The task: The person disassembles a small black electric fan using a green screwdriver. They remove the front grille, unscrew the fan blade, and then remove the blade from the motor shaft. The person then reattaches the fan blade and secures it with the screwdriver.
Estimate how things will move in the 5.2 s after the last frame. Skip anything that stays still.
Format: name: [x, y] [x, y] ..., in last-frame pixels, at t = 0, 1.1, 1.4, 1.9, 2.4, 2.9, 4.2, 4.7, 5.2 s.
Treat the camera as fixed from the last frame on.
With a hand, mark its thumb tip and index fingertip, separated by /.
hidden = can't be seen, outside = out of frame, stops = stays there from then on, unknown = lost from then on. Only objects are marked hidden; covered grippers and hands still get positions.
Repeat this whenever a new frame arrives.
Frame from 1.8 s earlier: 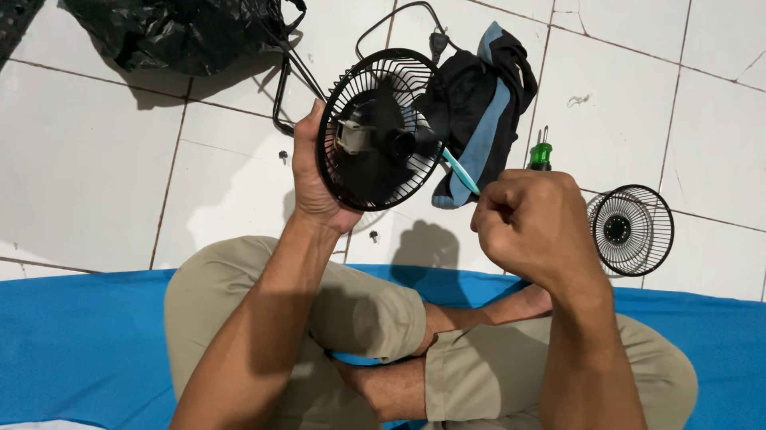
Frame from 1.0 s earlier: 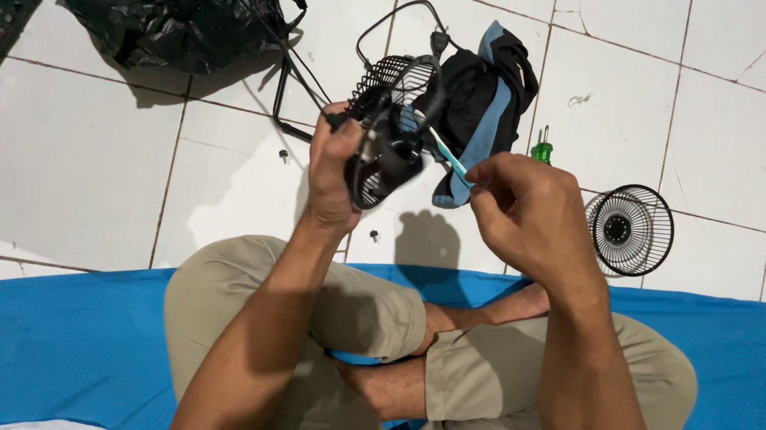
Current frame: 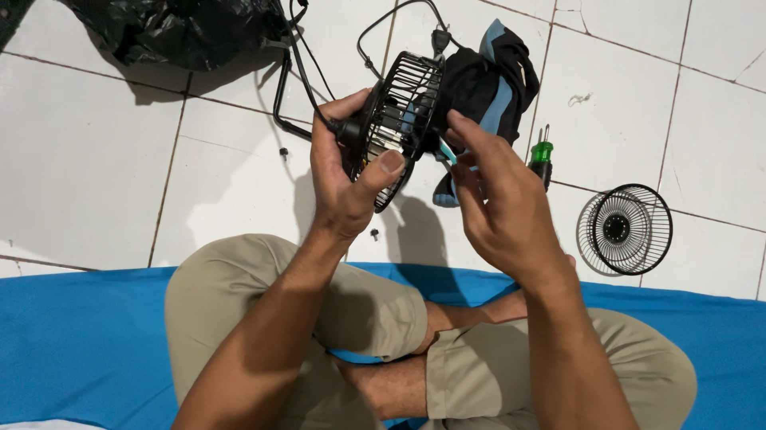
left hand: [397, 158]/[368, 98] [406, 173]/[373, 100] [407, 175]/[374, 101] [408, 179]/[374, 101] [408, 176]/[373, 101] [407, 182]/[373, 96] [407, 181]/[373, 104] [407, 183]/[371, 102] [380, 158]/[369, 103]
right hand: [458, 170]/[456, 114] [483, 156]/[483, 97] [501, 146]/[507, 87] [490, 157]/[475, 108] [499, 148]/[491, 101] [476, 166]/[457, 127] [480, 180]/[462, 153] [479, 179]/[461, 154] [470, 171]/[464, 132]

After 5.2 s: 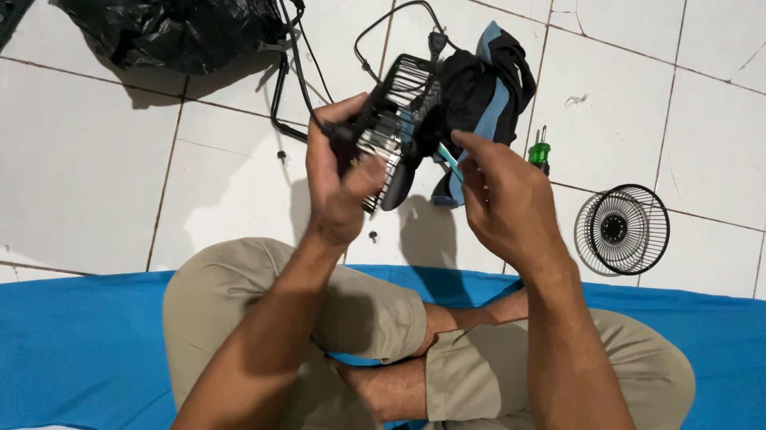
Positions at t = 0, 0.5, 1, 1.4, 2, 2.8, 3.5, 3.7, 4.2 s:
small black electric fan: [390, 131] [377, 126] [373, 126] [372, 126] [374, 125] [400, 143] [414, 127] [391, 110] [401, 133]
left hand: [376, 161]/[365, 106] [286, 110]/[372, 95] [282, 117]/[357, 90] [280, 123]/[361, 98] [280, 122]/[356, 100] [326, 100]/[384, 110] [408, 157]/[382, 112] [388, 147]/[359, 96] [398, 175]/[347, 97]
right hand: [467, 172]/[459, 134] [484, 170]/[515, 105] [486, 249]/[476, 258] [488, 244]/[475, 247] [491, 230]/[473, 229] [472, 162]/[460, 143] [474, 158]/[485, 149] [509, 144]/[505, 135] [525, 172]/[552, 164]

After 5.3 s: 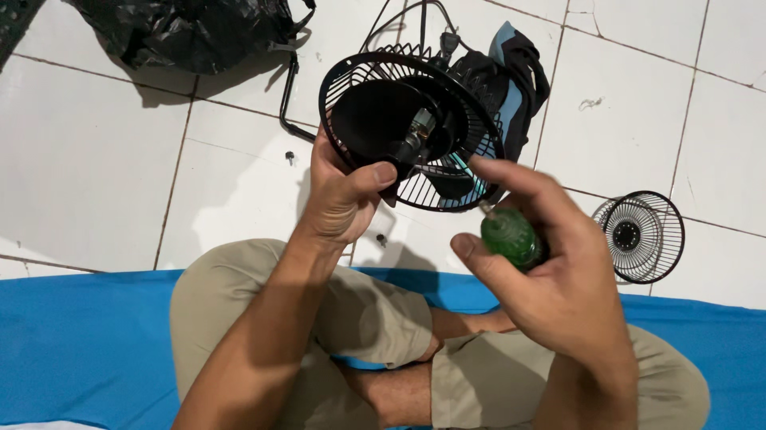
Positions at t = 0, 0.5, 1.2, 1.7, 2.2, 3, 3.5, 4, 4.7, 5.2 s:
small black electric fan: [409, 129] [403, 134] [397, 129] [384, 121] [386, 121] [387, 121] [385, 120] [381, 115] stops
green and black screwdriver: [510, 235] [448, 289] [434, 283] [498, 252] [471, 199] [466, 196] [466, 193] [452, 191] [460, 173] [462, 171]
left hand: [394, 172]/[380, 111] [378, 169]/[384, 112] [366, 157]/[379, 106] [363, 154]/[365, 116] [360, 149]/[361, 111] [366, 148]/[365, 118] [366, 150]/[358, 102] [354, 150]/[357, 106] [356, 144]/[361, 102] [359, 146]/[361, 122]
right hand: [458, 247]/[476, 169] [445, 314]/[427, 217] [431, 308]/[440, 194] [489, 292]/[516, 230] [458, 224]/[511, 186] [459, 220]/[500, 180] [461, 211]/[512, 169] [445, 223]/[478, 181] [482, 218]/[537, 189] [492, 216]/[561, 187]

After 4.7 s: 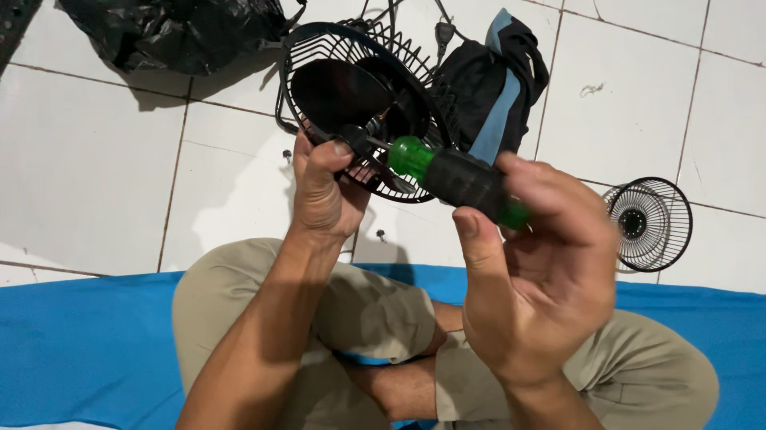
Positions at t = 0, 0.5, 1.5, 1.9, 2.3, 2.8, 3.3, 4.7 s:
small black electric fan: [367, 112] [368, 116] [385, 122] [385, 131] [391, 135] [391, 118] [384, 109] [404, 131]
green and black screwdriver: [443, 173] [444, 172] [591, 261] [455, 252] [465, 248] [488, 185] [478, 209] [460, 191]
left hand: [348, 146]/[353, 104] [351, 148]/[353, 124] [356, 143]/[372, 118] [336, 137]/[377, 118] [337, 150]/[365, 104] [345, 119]/[341, 82] [313, 117]/[329, 79] [364, 140]/[368, 95]
right hand: [471, 218]/[525, 187] [479, 216]/[549, 185] [518, 226]/[580, 199] [413, 207]/[426, 192] [427, 199]/[435, 195] [462, 184]/[487, 108] [463, 211]/[460, 206] [423, 170]/[440, 133]

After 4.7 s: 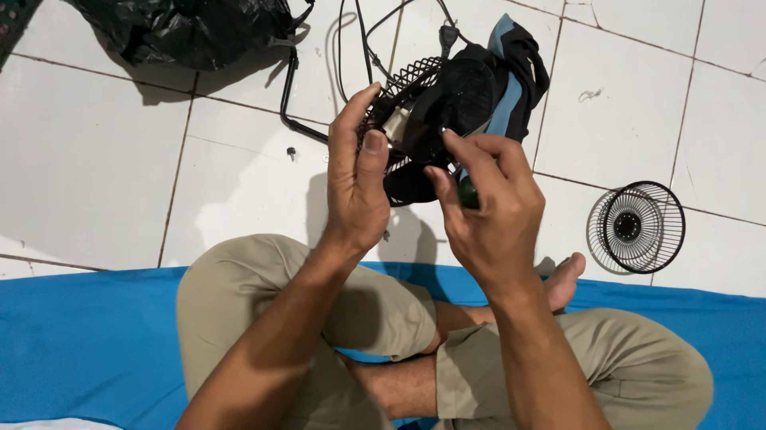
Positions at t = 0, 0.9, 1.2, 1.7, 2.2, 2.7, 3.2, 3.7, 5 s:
small black electric fan: [413, 129] [418, 135] [422, 143] [408, 120] [398, 115] [406, 122] [432, 140] [433, 154] [425, 146]
green and black screwdriver: [468, 191] [461, 188] [465, 190] [494, 218] [512, 211] [514, 195] [486, 186] [472, 186] [513, 196]
left hand: [372, 137]/[375, 91] [381, 138]/[378, 95] [391, 126]/[401, 104] [329, 101]/[382, 95] [304, 100]/[382, 92] [314, 102]/[391, 98] [375, 129]/[411, 118] [390, 139]/[427, 136] [342, 101]/[424, 104]
right hand: [430, 169]/[450, 132] [430, 170]/[452, 141] [432, 173]/[451, 142] [483, 228]/[464, 212] [494, 218]/[484, 203] [469, 173]/[483, 152] [443, 176]/[464, 130] [441, 182]/[458, 149] [504, 204]/[492, 177]

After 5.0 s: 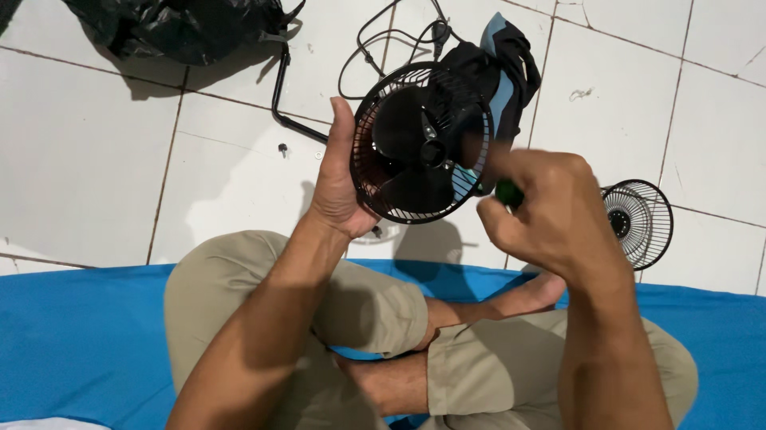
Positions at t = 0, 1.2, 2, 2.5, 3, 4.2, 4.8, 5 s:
small black electric fan: [421, 142] [421, 145] [423, 144] [423, 149] [405, 137] [403, 134] [418, 138] [415, 141]
green and black screwdriver: [509, 192] [536, 202] [523, 195] [470, 192] [478, 189] stops
left hand: [337, 96]/[420, 99] [330, 96]/[419, 103] [330, 99]/[423, 104] [339, 104]/[425, 108] [382, 125]/[395, 91] [386, 132]/[386, 82] [438, 215]/[394, 101] [433, 225]/[392, 103]
right hand: [500, 200]/[487, 173] [532, 207]/[525, 202] [500, 178]/[492, 148] [426, 180]/[445, 143] [449, 185]/[460, 136] [424, 180]/[451, 125] [442, 171]/[457, 142] [442, 173]/[452, 143]

